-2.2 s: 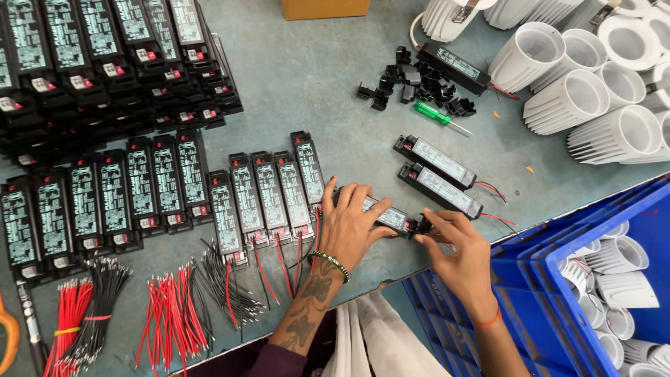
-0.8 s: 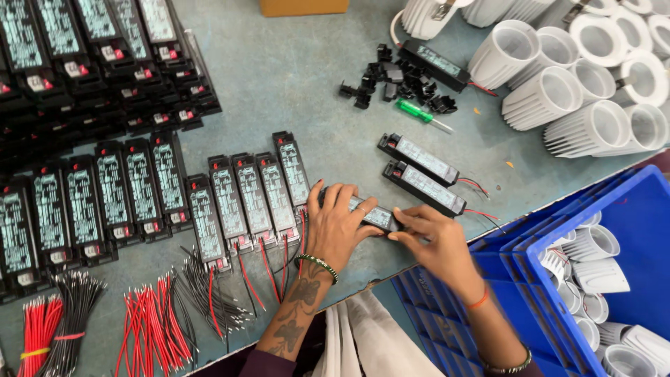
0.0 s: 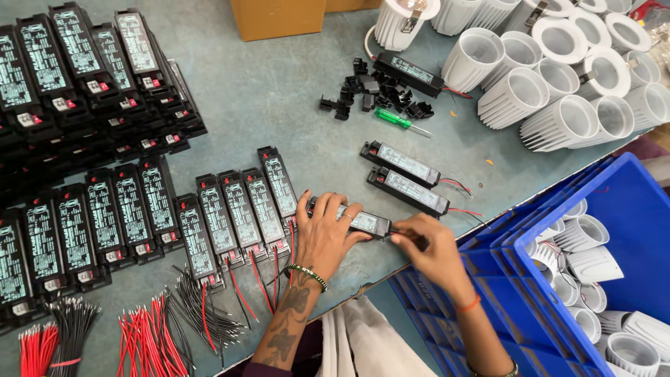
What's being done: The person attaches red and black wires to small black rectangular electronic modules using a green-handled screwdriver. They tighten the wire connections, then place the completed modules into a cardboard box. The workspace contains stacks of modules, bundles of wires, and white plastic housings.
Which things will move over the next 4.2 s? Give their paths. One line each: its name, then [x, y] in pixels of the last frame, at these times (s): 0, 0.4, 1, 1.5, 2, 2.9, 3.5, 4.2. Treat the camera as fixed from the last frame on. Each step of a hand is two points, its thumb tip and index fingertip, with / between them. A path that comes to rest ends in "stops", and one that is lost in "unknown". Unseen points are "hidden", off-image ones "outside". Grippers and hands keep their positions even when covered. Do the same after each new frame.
black rectangular driver module with wires: [351, 217] [350, 221] [351, 221] [351, 226] [363, 237] [378, 253] [386, 229] [378, 197]
small black plastic end cap: [386, 228] [382, 228] [383, 229] [383, 230] [394, 223] [399, 240] [413, 231] [414, 216]
left hand: [369, 237]/[358, 206] [365, 237]/[358, 209] [368, 236]/[358, 206] [368, 236]/[358, 208] [372, 236]/[352, 208] [378, 248]/[354, 227] [375, 222]/[390, 198] [286, 215]/[307, 193]
right hand: [395, 239]/[395, 228] [395, 225]/[394, 219] [394, 186]/[398, 221] [424, 198]/[411, 226] [413, 244]/[465, 220] [394, 250]/[386, 218] [436, 163]/[437, 147] [359, 132]/[356, 125]

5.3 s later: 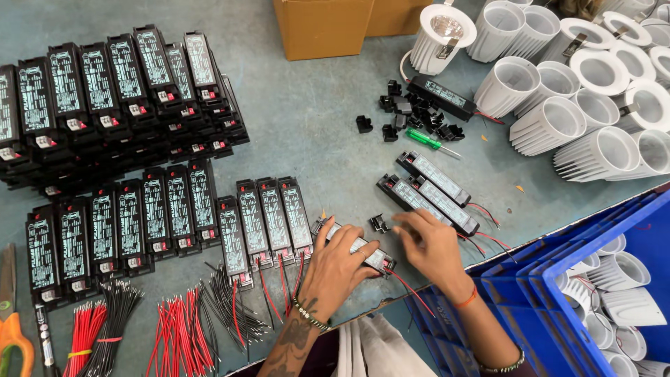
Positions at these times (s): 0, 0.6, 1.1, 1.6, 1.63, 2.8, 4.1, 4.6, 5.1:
black rectangular driver module with wires: [356, 246] [355, 244] [352, 244] [352, 243] [352, 242] [350, 244] [362, 244] [366, 240] [364, 261]
small black plastic end cap: [379, 223] [386, 227] [404, 223] [391, 262] [391, 261] [386, 256] [392, 254] [388, 240] [372, 265]
left hand: [376, 276]/[375, 244] [377, 274]/[375, 240] [377, 270]/[373, 239] [378, 268]/[374, 236] [378, 268]/[374, 236] [373, 268]/[374, 236] [375, 260]/[372, 230] [380, 252]/[361, 233] [373, 276]/[366, 236]
right hand: [392, 230]/[394, 217] [389, 236]/[396, 225] [397, 239]/[403, 210] [391, 276]/[400, 250] [391, 275]/[398, 250] [386, 270]/[388, 253] [407, 255]/[408, 248] [373, 273]/[406, 226] [367, 275]/[366, 247]

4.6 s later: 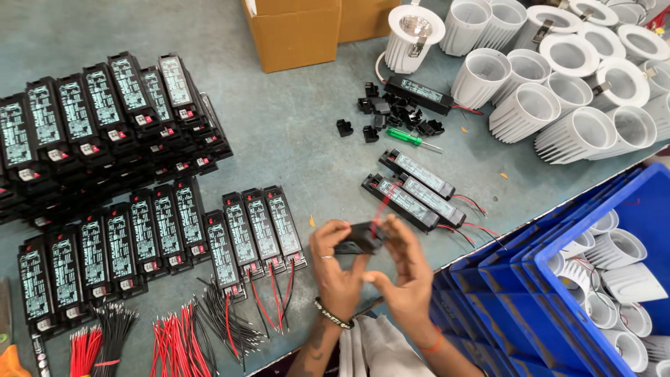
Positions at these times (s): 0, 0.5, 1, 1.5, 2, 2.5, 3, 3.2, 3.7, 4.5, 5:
black rectangular driver module with wires: [354, 239] [350, 260] [342, 269] [349, 274] [378, 234] [366, 226] [360, 216] stops
black rectangular driver module with wires: [284, 225] [284, 225] [284, 225] [284, 225] [288, 220] [285, 223] [323, 229] [341, 260] [296, 300] [299, 290] [300, 292]
small black plastic end cap: [375, 237] [359, 261] [357, 268] [368, 269] [414, 246] [409, 246] [402, 246] [402, 246] hidden hidden hidden
small black plastic end cap: [344, 128] [344, 128] [344, 128] [344, 128] [344, 128] [344, 128] [340, 128] [340, 124] [332, 232] [316, 243] [311, 229]
left hand: [369, 249]/[347, 231] [359, 272]/[349, 233] [367, 285]/[349, 246] [372, 291]/[360, 247] [301, 271]/[301, 242] [277, 262]/[305, 236] [339, 245]/[336, 220] [360, 283]/[342, 248] [319, 309]/[307, 276] [313, 301]/[303, 272] [316, 302]/[305, 272]
right hand: [362, 269]/[390, 221] [356, 272]/[353, 244] [357, 280]/[355, 251] [366, 278]/[366, 256] [414, 253]/[440, 271] [362, 238]/[364, 222] [346, 137]/[330, 125] [342, 136]/[335, 116] [342, 249]/[327, 230] [315, 258]/[311, 237] [327, 238]/[318, 218]

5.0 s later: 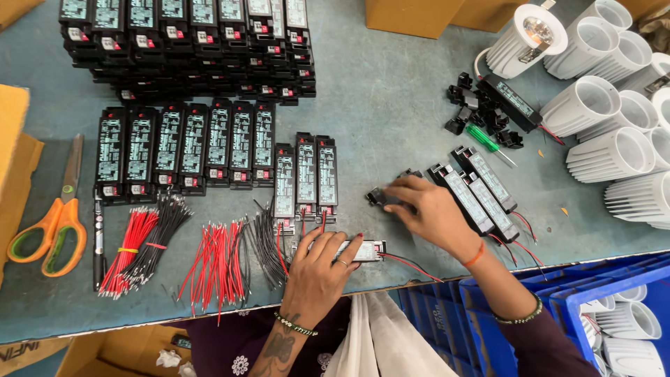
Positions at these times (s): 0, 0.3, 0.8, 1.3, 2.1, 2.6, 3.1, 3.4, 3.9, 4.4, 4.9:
black rectangular driver module with wires: [341, 250] [343, 252] [345, 253] [344, 253] [344, 253] [343, 256] [349, 250] [370, 273] [359, 283] [371, 276] [396, 244]
small black plastic end cap: [376, 197] [379, 196] [386, 209] [411, 212] [382, 250] [382, 253] [388, 249] [402, 273] [374, 276] [385, 275] [433, 221]
left hand: [358, 266]/[360, 234] [359, 266]/[360, 235] [359, 267]/[361, 237] [368, 265]/[366, 234] [369, 265]/[367, 235] [371, 267]/[366, 238] [371, 263]/[364, 234] [382, 286]/[372, 255] [379, 286]/[348, 271] [396, 299]/[380, 245] [386, 275]/[368, 235]
right hand: [388, 211]/[386, 189] [391, 214]/[364, 197] [386, 220]/[391, 205] [405, 233]/[407, 199] [390, 265]/[384, 243] [387, 267]/[382, 246] [403, 261]/[403, 252] [416, 266]/[419, 260] [364, 302]/[367, 258] [374, 291]/[378, 263] [438, 229]/[433, 215]

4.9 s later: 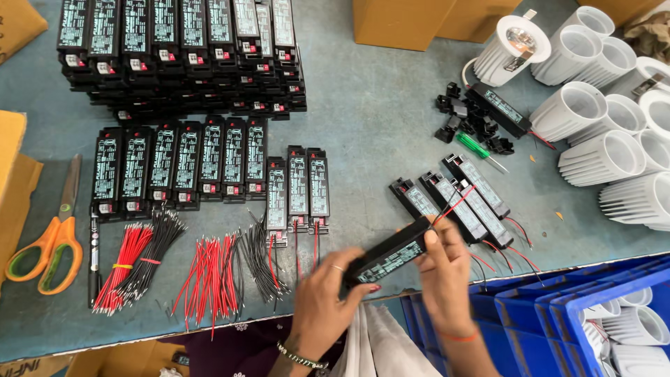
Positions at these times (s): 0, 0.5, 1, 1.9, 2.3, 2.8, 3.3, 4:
black rectangular driver module with wires: [454, 207] [454, 207] [454, 207] [434, 205] [431, 202] [430, 202] [450, 193] outside
black rectangular driver module with wires: [418, 204] [418, 204] [418, 204] [413, 201] [409, 195] [408, 194] [421, 163] outside
black rectangular driver module with wires: [389, 254] [415, 244] [417, 235] [371, 223] [364, 214] [364, 214] [412, 219] outside
black rectangular driver module with wires: [477, 185] [477, 185] [477, 185] [480, 217] [478, 217] [478, 216] [515, 176] outside
black rectangular driver module with wires: [485, 214] [485, 214] [484, 215] [454, 216] [451, 215] [449, 213] [483, 212] outside
small black plastic end cap: [424, 230] [435, 247] [444, 261] [400, 248] [390, 241] [391, 241] hidden hidden
left hand: [378, 286]/[359, 247] [401, 236]/[402, 215] [437, 301]/[434, 283] [451, 255]/[458, 267] [436, 259]/[442, 272] [439, 253]/[441, 269] [424, 201]/[422, 240] outside
right hand: [429, 238]/[424, 224] [396, 273]/[413, 229] [517, 224]/[535, 208] [465, 290]/[470, 269] [454, 287]/[456, 268] [469, 303]/[474, 282] [445, 271]/[448, 255] unknown

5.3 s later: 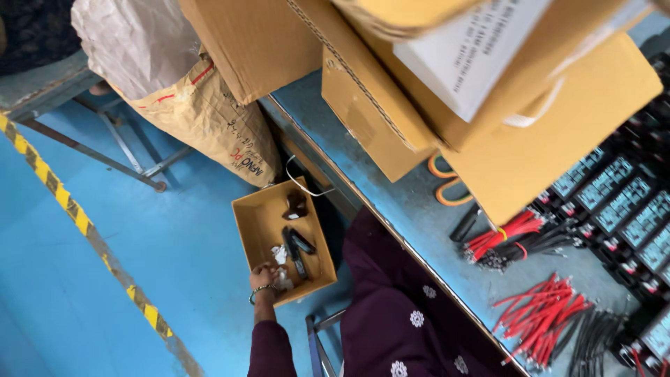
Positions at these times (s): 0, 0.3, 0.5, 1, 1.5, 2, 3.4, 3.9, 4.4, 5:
black rectangular driver module with wires: [654, 335] [654, 335] [654, 335] [654, 335] outside [669, 331] outside stops
black rectangular driver module with wires: [634, 308] [634, 308] [634, 308] [634, 308] outside [619, 342] [611, 351] stops
left hand: [267, 255]/[271, 251] [288, 279]/[283, 275] [310, 287]/[304, 278] outside outside outside outside outside outside outside

